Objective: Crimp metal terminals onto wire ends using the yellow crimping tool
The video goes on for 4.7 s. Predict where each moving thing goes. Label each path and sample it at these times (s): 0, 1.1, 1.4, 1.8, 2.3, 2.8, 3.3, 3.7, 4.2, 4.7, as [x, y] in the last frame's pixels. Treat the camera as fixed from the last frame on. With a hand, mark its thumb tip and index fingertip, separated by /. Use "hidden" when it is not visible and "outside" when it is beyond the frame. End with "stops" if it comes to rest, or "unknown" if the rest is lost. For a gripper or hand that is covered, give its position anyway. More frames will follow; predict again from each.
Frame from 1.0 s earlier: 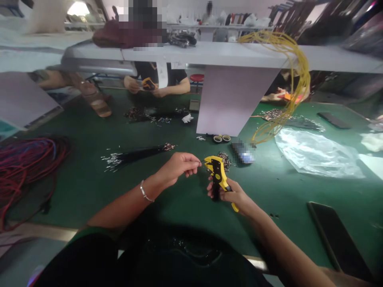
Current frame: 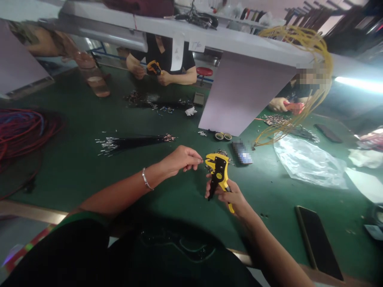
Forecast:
yellow and black crimping tool: [220, 171] [223, 176] [222, 176] [221, 176] [220, 177] [218, 178] [215, 179] [219, 176] stops
left hand: [203, 161]/[203, 163] [202, 164]/[202, 167] [201, 165]/[201, 167] [201, 166]/[201, 168] [200, 167]/[201, 169] [198, 168]/[200, 169] [197, 167]/[198, 168] [199, 166]/[200, 166] [202, 164]/[202, 163] [202, 166]/[203, 164]
right hand: [221, 199]/[210, 177] [222, 206]/[208, 182] [221, 205]/[209, 183] [219, 205]/[209, 184] [217, 205]/[209, 186] [215, 205]/[212, 194] [212, 204]/[212, 197] [217, 205]/[210, 189] stops

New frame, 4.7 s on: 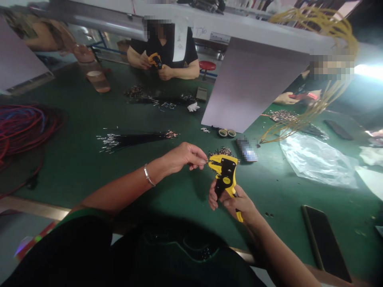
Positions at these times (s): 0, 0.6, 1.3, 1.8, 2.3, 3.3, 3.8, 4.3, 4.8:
right hand: [224, 206]/[215, 188] [223, 204]/[217, 190] [220, 204]/[217, 195] [218, 202]/[218, 196] [224, 202]/[219, 188] [224, 204]/[217, 189] [224, 204]/[218, 191] [221, 202]/[220, 195] [221, 202]/[219, 195]

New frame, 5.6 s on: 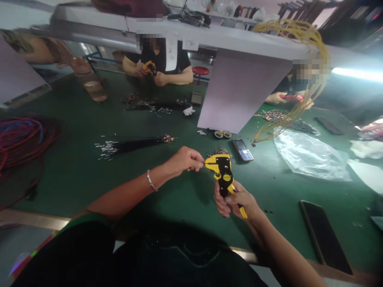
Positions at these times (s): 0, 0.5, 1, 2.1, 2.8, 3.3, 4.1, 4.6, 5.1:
yellow and black crimping tool: [225, 172] [225, 171] [225, 170] [248, 164] [221, 171] [217, 173] [216, 176] [212, 181] [210, 181]
left hand: [204, 166]/[204, 167] [203, 165]/[203, 166] [204, 164]/[204, 166] [200, 158]/[201, 160] [205, 163]/[206, 166] [209, 165]/[206, 167] [206, 169]/[205, 170] [204, 174]/[207, 176] [204, 176]/[206, 177]
right hand: [227, 202]/[220, 193] [227, 201]/[220, 191] [228, 201]/[221, 191] [242, 192]/[236, 177] [216, 192]/[213, 177] [211, 194]/[209, 179] [215, 193]/[212, 178] [220, 192]/[218, 174] [220, 193]/[217, 182]

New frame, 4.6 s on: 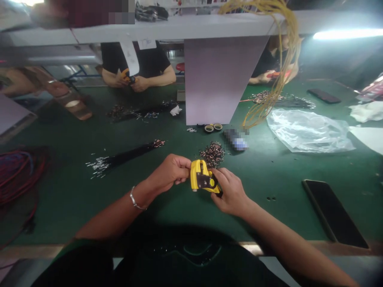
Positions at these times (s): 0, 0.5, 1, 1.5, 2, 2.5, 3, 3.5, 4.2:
yellow and black crimping tool: [205, 180] [203, 180] [203, 180] [211, 174] [211, 174] [217, 165] [209, 175] [206, 184] [203, 187]
short thin black wire: [190, 168] [189, 169] [190, 171] [197, 172] [193, 168] [198, 170] [199, 178] hidden hidden
left hand: [192, 176]/[196, 177] [192, 177]/[194, 178] [189, 180]/[195, 181] [198, 173]/[197, 175] [194, 168]/[192, 170] [198, 171]/[197, 175] [199, 179]/[199, 181] [205, 189]/[199, 191] [207, 190]/[204, 191]
right hand: [214, 190]/[209, 172] [214, 191]/[209, 180] [214, 192]/[209, 185] [209, 194]/[207, 187] [210, 199]/[204, 186] [215, 192]/[206, 175] [209, 193]/[204, 184] [213, 194]/[208, 178] [215, 195]/[209, 182]

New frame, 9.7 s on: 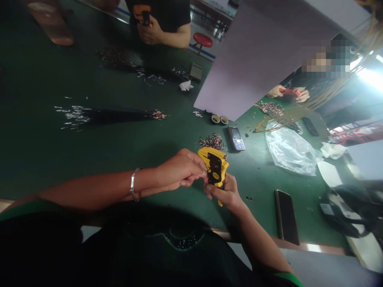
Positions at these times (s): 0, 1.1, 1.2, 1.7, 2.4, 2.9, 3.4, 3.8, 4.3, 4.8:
yellow and black crimping tool: [215, 169] [216, 167] [219, 168] [219, 165] [205, 171] [198, 172] [203, 168] [207, 164] [205, 164] [205, 161]
short thin black wire: [207, 173] [207, 172] [211, 173] [209, 171] hidden hidden [206, 169] [207, 169] [205, 168] [202, 166]
left hand: [207, 175]/[206, 175] [207, 175]/[205, 176] [208, 175]/[206, 176] [210, 173]/[205, 177] [202, 174]/[204, 176] [206, 176]/[197, 176] [208, 172]/[202, 173] [207, 169]/[203, 169] [204, 168]/[202, 169] [203, 167]/[201, 167]
right hand: [205, 186]/[207, 183] [208, 188]/[208, 184] [208, 188]/[208, 183] [208, 187]/[209, 186] [208, 182]/[209, 180] [211, 184]/[208, 180] [205, 184]/[206, 181] [204, 183]/[203, 177] stops

